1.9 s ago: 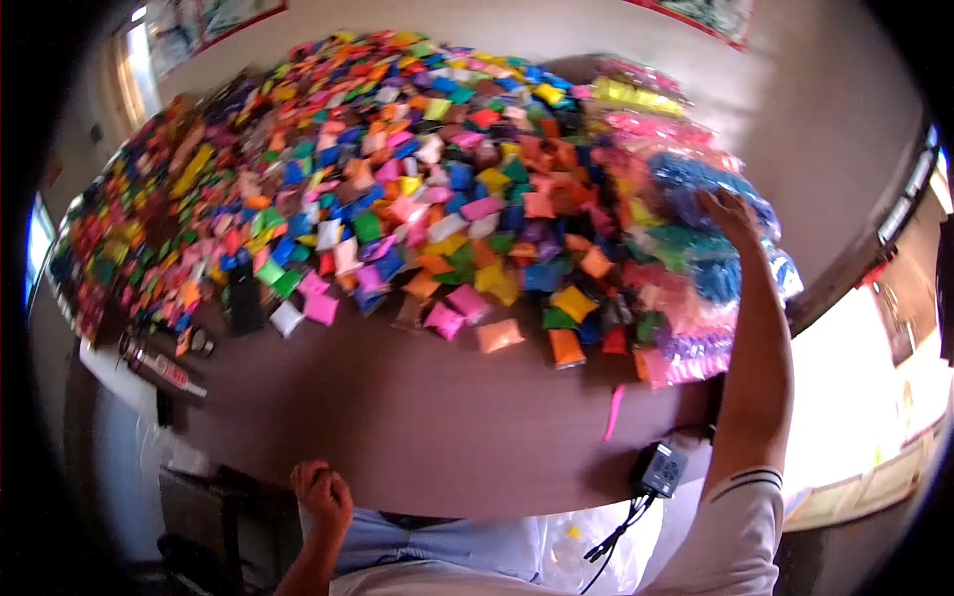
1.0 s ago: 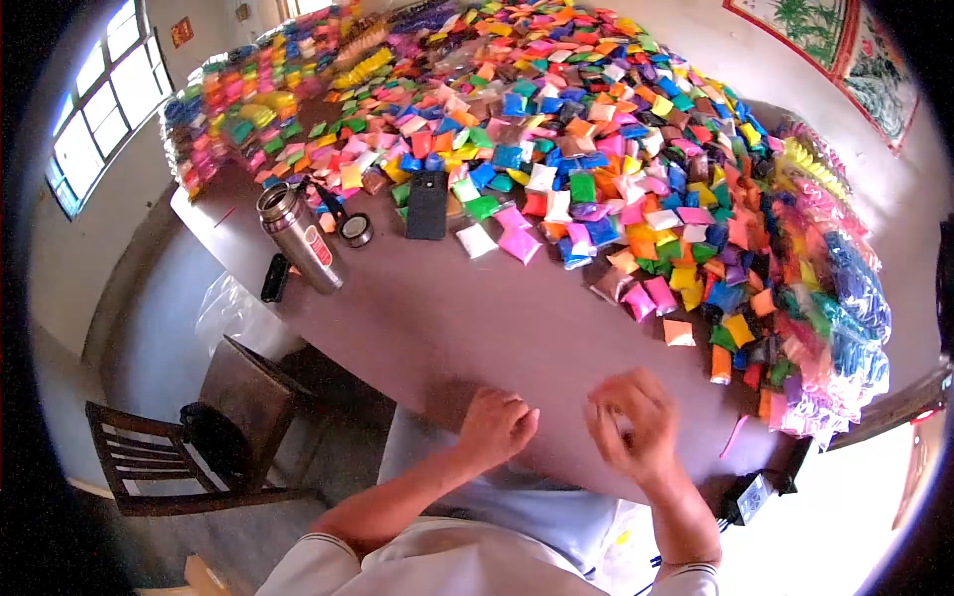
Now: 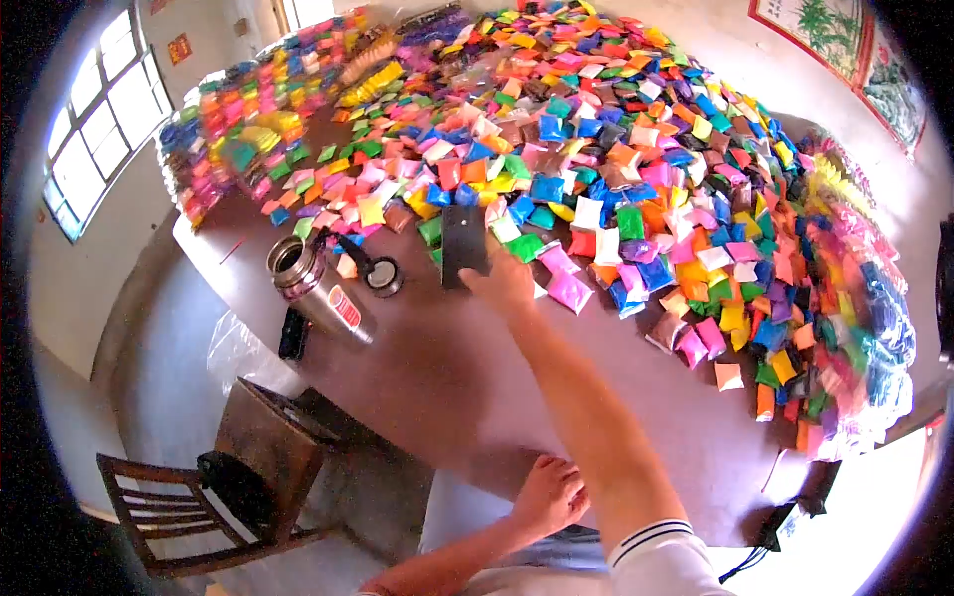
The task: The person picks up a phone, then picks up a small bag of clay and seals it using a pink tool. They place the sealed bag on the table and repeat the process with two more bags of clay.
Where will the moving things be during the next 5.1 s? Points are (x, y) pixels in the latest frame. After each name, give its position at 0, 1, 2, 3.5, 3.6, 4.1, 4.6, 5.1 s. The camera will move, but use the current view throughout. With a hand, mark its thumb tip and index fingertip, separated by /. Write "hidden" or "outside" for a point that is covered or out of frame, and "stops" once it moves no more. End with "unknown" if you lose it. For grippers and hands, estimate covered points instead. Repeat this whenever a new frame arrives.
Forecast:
black smartphone: (464, 246) (456, 232) (458, 229) (484, 241) (483, 241) (481, 243) (478, 244) (473, 246)
left hand: (585, 490)/(582, 486) (586, 511)/(583, 480) (595, 506)/(592, 476) (603, 483)/(602, 463) stops
right hand: (466, 271)/(492, 240) (444, 265)/(494, 235) (454, 255)/(495, 238) (507, 222)/(466, 225) (505, 223)/(465, 226) (502, 224)/(465, 227) (501, 223)/(465, 235) (490, 226)/(460, 241)

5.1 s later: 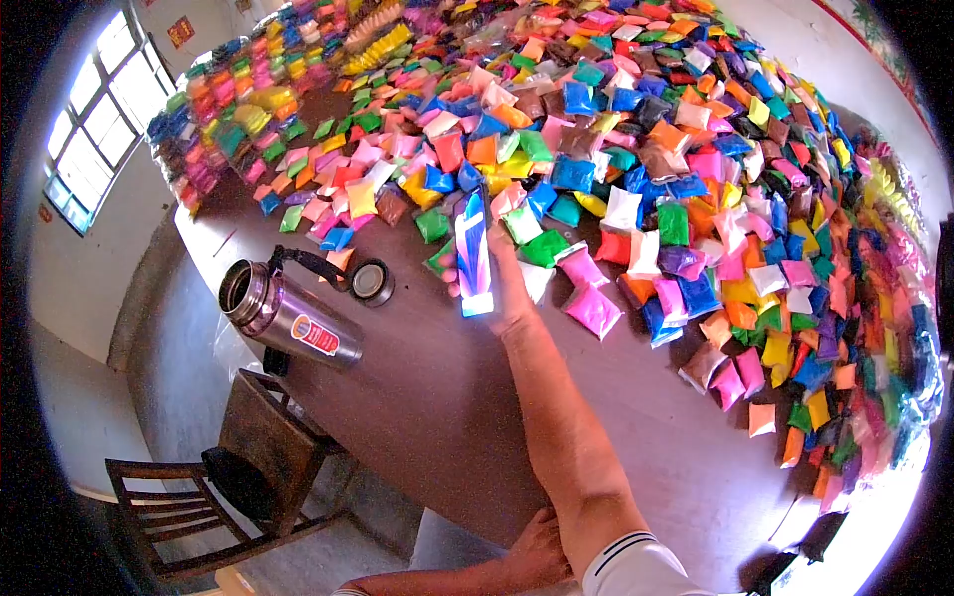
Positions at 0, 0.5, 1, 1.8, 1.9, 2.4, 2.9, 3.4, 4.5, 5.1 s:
black smartphone: (474, 253) (468, 230) (433, 221) (430, 255) stops
small peach clay bag: (762, 420) (762, 420) (762, 420) (762, 420) (762, 420) (762, 420) (762, 420) (762, 420) (701, 439) (672, 444)
left hand: (602, 545)/(610, 526) (589, 548)/(600, 528) (590, 558)/(591, 543) (610, 546)/(583, 552) (621, 541)/(593, 541) (649, 405)/(642, 431) (667, 467)/(648, 471) (661, 458)/(646, 467) (661, 451)/(650, 466) (669, 461)/(662, 462)
right hand: (496, 230)/(458, 246) (460, 237)/(464, 230) (416, 246)/(467, 214) (624, 473)/(624, 457) (646, 462)/(648, 449) (683, 443)/(681, 438) (676, 447)/(684, 440) (778, 451)/(785, 447) (716, 450)/(716, 421) (688, 452)/(664, 461)

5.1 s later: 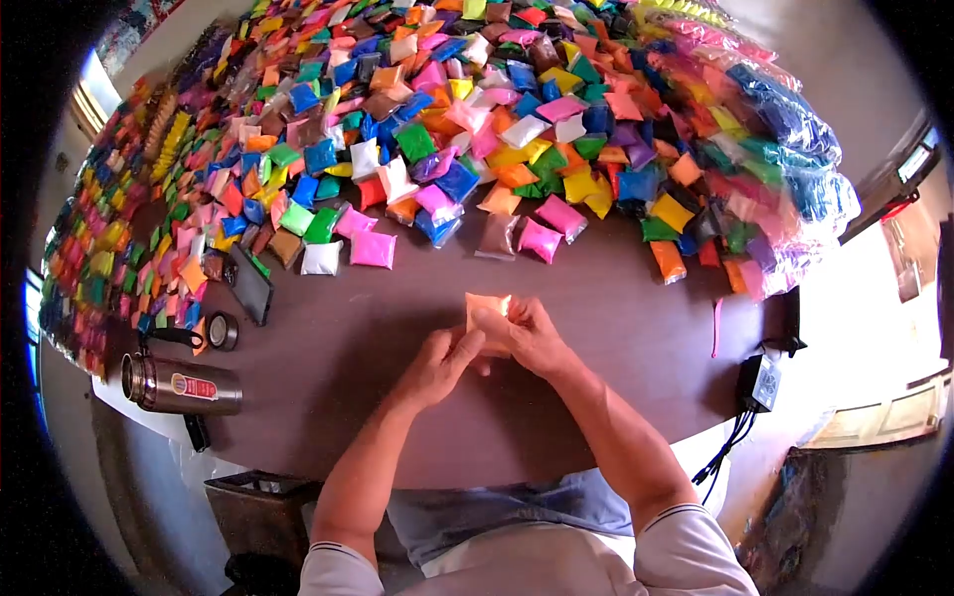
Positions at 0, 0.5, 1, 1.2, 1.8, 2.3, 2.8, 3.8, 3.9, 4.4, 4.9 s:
right hand: (483, 313)/(474, 333) (482, 314)/(476, 332) (494, 302)/(478, 325) (491, 310)/(479, 337) (487, 316)/(480, 331) (488, 318)/(481, 326) (489, 309)/(476, 330) (492, 311)/(479, 325) (494, 310)/(477, 326) (485, 316)/(475, 328) (502, 320)/(481, 304)

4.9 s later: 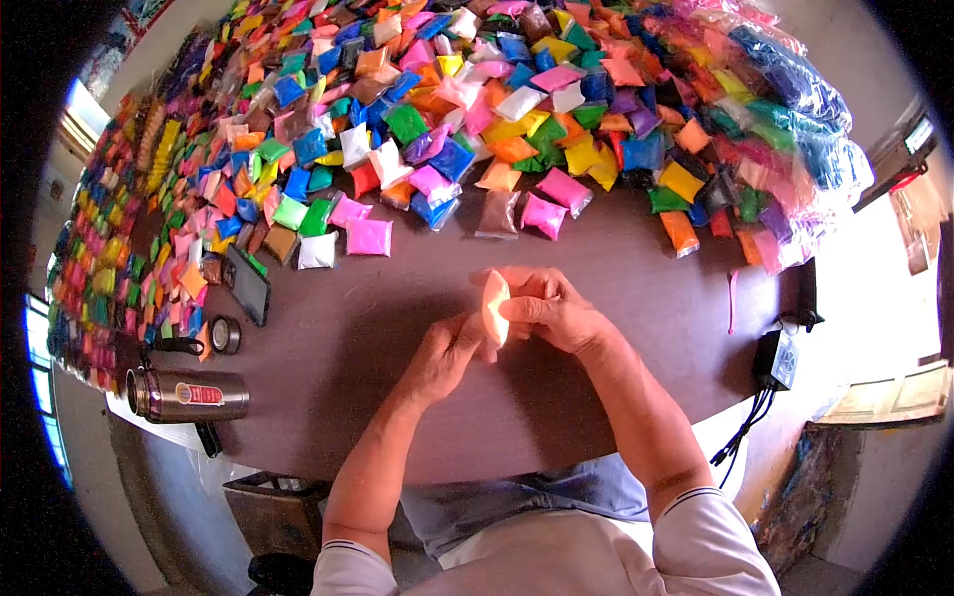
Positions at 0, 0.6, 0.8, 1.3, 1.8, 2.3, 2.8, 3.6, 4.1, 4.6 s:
small peach clay bag: (495, 308) (494, 296) (499, 301) (502, 302) (499, 300) (500, 300) (485, 291) (494, 430) (529, 462) (529, 463)
pink plastic tool: (732, 301) (732, 301) (732, 301) (732, 301) (732, 301) (732, 301) (732, 301) (704, 294) (578, 426) (544, 452)
left hand: (483, 320)/(497, 335) (491, 321)/(501, 329) (495, 327)/(498, 336) (498, 328)/(500, 335) (492, 325)/(498, 336) (491, 325)/(492, 342) (474, 311)/(479, 336) (482, 455)/(493, 474) (523, 481)/(536, 497) (530, 483)/(537, 491)
right hand: (504, 305)/(482, 288) (494, 296)/(487, 292) (496, 294)/(490, 298) (490, 313)/(487, 318) (488, 316)/(484, 324) (492, 303)/(490, 309) (702, 253)/(706, 241) (716, 313)/(719, 310) (604, 418)/(602, 417) (567, 448)/(563, 441)

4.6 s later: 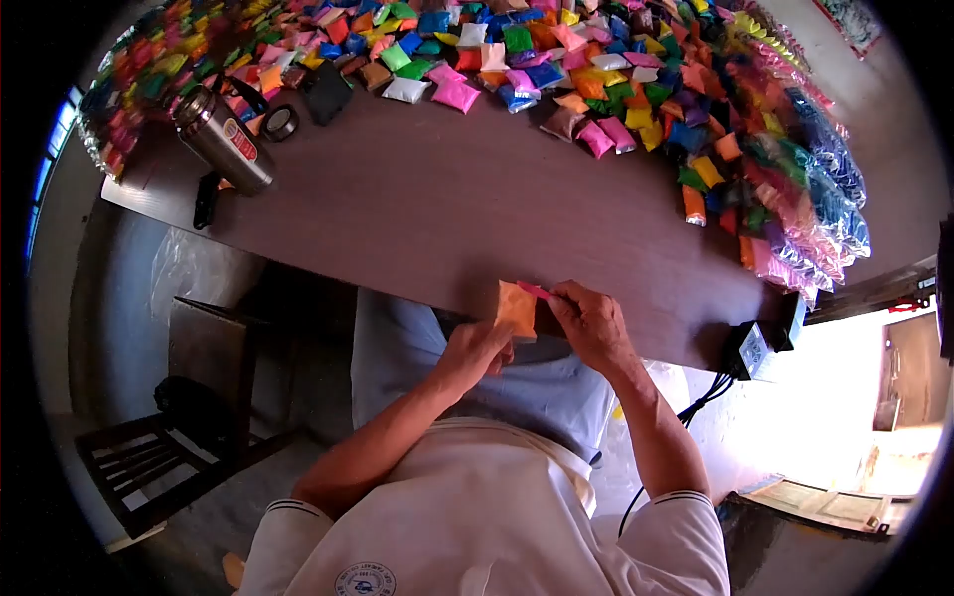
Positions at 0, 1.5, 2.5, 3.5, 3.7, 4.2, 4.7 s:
small peach clay bag: (516, 308) (490, 307) (494, 301) (494, 295) (493, 299) stops
pink plastic tool: (538, 292) (488, 284) (509, 275) (497, 268) (515, 268) (513, 277) (502, 274)
left hand: (511, 325)/(508, 349) (498, 310)/(493, 349) (497, 311)/(487, 346) (496, 305)/(496, 336) (494, 310)/(488, 345) (495, 310)/(494, 341) (506, 314)/(503, 336)
right hand: (559, 300)/(556, 296) (504, 274)/(516, 272) (522, 269)/(535, 268) (512, 263)/(520, 262) (531, 268)/(542, 270) (524, 271)/(539, 272) (488, 284)/(526, 281)

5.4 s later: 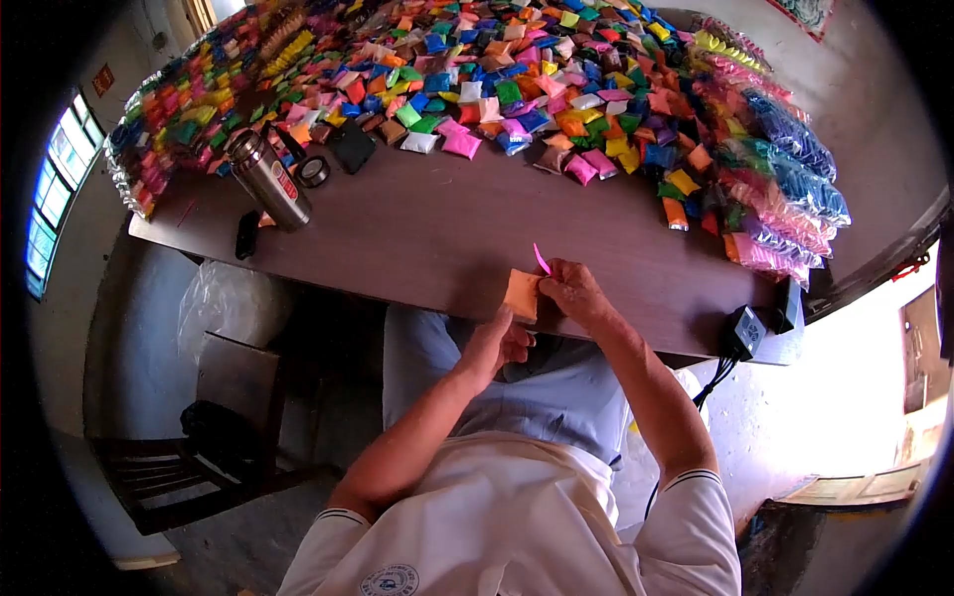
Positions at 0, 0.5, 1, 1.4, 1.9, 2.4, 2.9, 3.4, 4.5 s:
small peach clay bag: (522, 295) (520, 305) (520, 301) (518, 303) (520, 302) (520, 299) (512, 302) (518, 302) (415, 193)
pink plastic tool: (543, 262) (547, 280) (532, 289) (520, 297) (532, 271) (527, 291) (510, 298) (530, 276) (437, 163)
left hand: (503, 305)/(523, 336) (514, 312)/(524, 342) (517, 308)/(521, 339) (515, 309)/(523, 337) (516, 308)/(521, 332) (516, 305)/(521, 338) (517, 311)/(520, 339) (513, 311)/(517, 340) (460, 335)/(461, 351)
right hand: (541, 282)/(538, 280) (558, 285)/(560, 292) (543, 286)/(555, 288) (519, 296)/(539, 295) (538, 271)/(550, 275) (532, 289)/(549, 291) (511, 296)/(534, 296) (545, 280)/(553, 281) (437, 171)/(440, 163)

